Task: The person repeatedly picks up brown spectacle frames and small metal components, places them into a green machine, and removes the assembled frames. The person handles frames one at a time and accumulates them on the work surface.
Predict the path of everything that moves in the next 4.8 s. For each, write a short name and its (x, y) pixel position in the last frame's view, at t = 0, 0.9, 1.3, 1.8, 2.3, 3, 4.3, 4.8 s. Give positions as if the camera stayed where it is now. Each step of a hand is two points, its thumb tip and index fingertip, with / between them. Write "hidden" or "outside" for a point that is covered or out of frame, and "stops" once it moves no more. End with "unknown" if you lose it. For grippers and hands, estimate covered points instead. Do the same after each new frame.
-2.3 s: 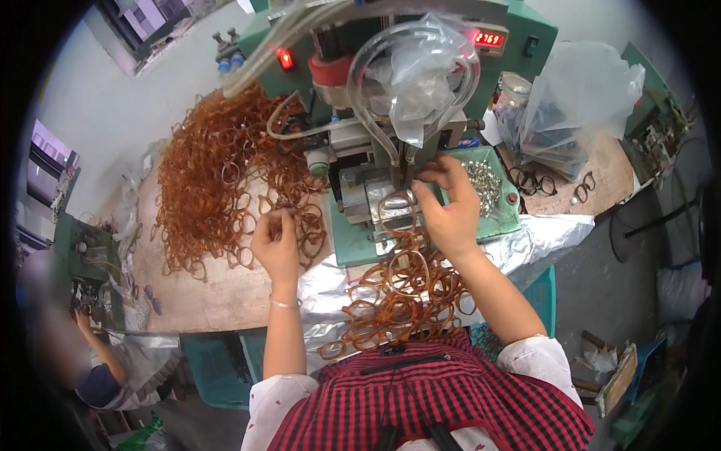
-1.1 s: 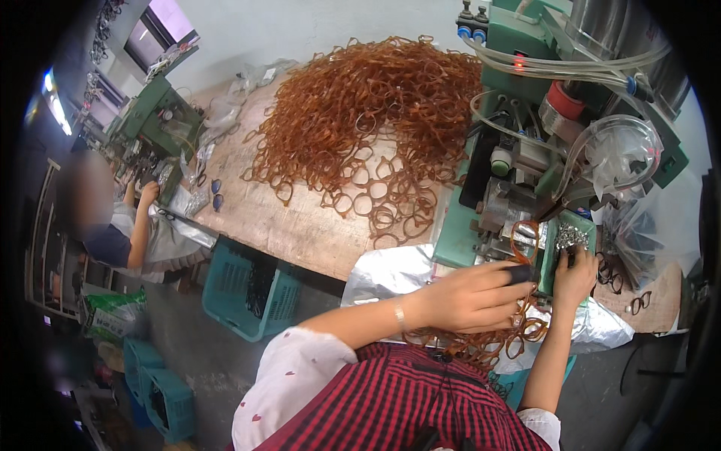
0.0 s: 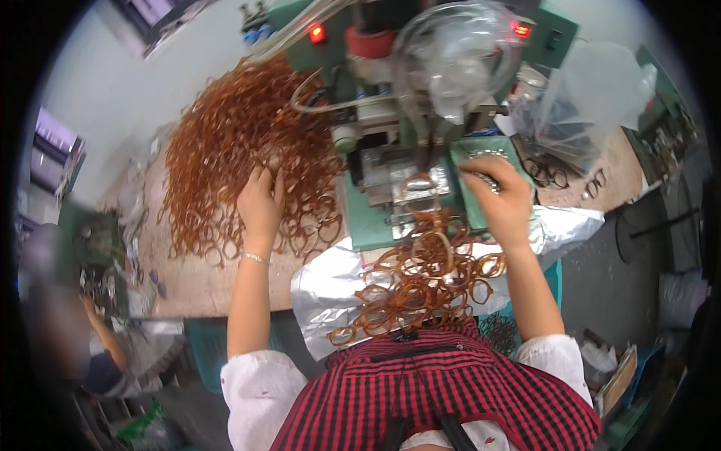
brown spectacle frame: (272, 167) (424, 199) (427, 190) (427, 197) (427, 197) (427, 197) hidden hidden
brown spectacle frame: hidden hidden hidden hidden (232, 144) (298, 193) (428, 191) (425, 206)
left hand: (281, 172)/(275, 173) (414, 258)/(437, 248) (428, 246)/(452, 229) (239, 251)/(236, 238) (235, 139)/(231, 135) (279, 194)/(286, 176) (419, 241)/(442, 227) (280, 199)/(272, 195)
right hand: (470, 180)/(470, 168) (479, 166)/(487, 132) (498, 194)/(509, 178) (494, 171)/(497, 165) (503, 175)/(504, 169) (447, 162)/(446, 152) (477, 162)/(482, 153) (494, 163)/(492, 155)

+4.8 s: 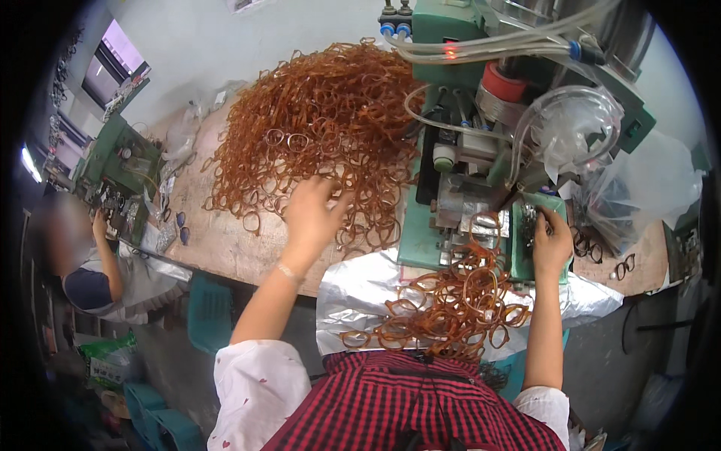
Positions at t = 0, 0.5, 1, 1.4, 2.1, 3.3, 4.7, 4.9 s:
brown spectacle frame: hidden hidden (343, 191) (405, 125) (478, 229) (475, 236) (475, 236) hidden
brown spectacle frame: hidden hidden hidden hidden hidden (338, 145) (434, 149) (496, 238)
left hand: (338, 191)/(331, 185) (307, 179)/(298, 186) (348, 195)/(350, 197) (434, 157)/(435, 141) (469, 276)/(492, 266) (336, 147)/(339, 145) (452, 186)/(460, 168) (463, 277)/(495, 266)
right hand: (543, 218)/(543, 210) (559, 268)/(562, 261) (502, 207)/(518, 187) (498, 208)/(515, 184) (529, 226)/(533, 218) (531, 232)/(534, 222) (504, 217)/(522, 187) (522, 231)/(531, 206)

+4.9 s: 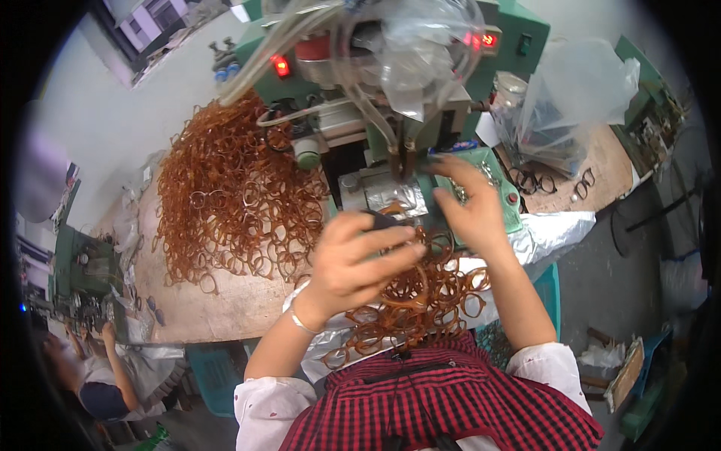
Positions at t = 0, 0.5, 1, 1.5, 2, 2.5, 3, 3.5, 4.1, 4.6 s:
brown spectacle frame: hidden hidden hidden (243, 213) (235, 228) (266, 158) (400, 226) stops
small heap of brown spectacle frames: (415, 302) (415, 302) (415, 302) (415, 302) (415, 302) (415, 302) (415, 302) (415, 302) (453, 308) (500, 336)
left hand: (392, 269)/(416, 247) (414, 254)/(416, 229) (261, 230)/(254, 218) (252, 215)/(247, 212) (223, 219)/(226, 204) (304, 165)/(260, 132) (412, 233)/(426, 248) (404, 236)/(411, 255) (391, 333)/(384, 318) (270, 302)/(265, 292)
right hand: (445, 196)/(444, 168) (483, 175)/(485, 165) (492, 182)/(491, 175) (523, 211)/(522, 204) (411, 183)/(417, 163) (400, 185)/(406, 154) (468, 193)/(469, 175) (481, 183)/(482, 172) (471, 175)/(471, 168) (473, 209)/(472, 196)

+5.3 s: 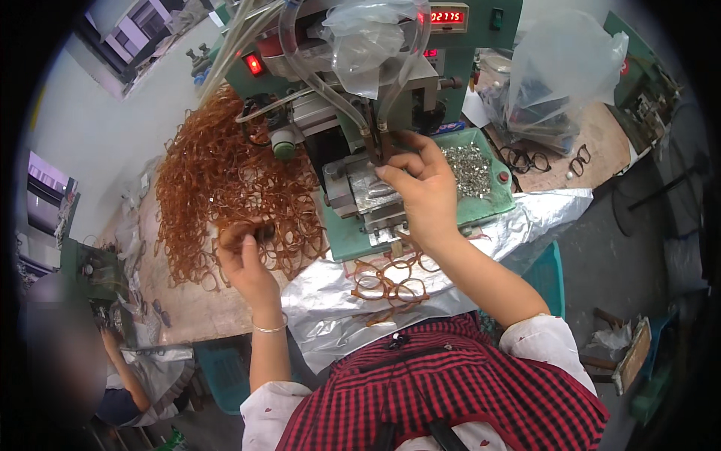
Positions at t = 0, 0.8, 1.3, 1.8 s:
brown spectacle frame: (242, 236) (342, 231) (306, 233) (252, 155)
left hand: (251, 239)/(252, 230) (353, 237)/(352, 220) (280, 233)/(283, 220) (266, 170)/(263, 149)
right hand: (380, 173)/(392, 140) (482, 164)/(478, 158) (413, 174)/(415, 163) (384, 174)/(399, 136)

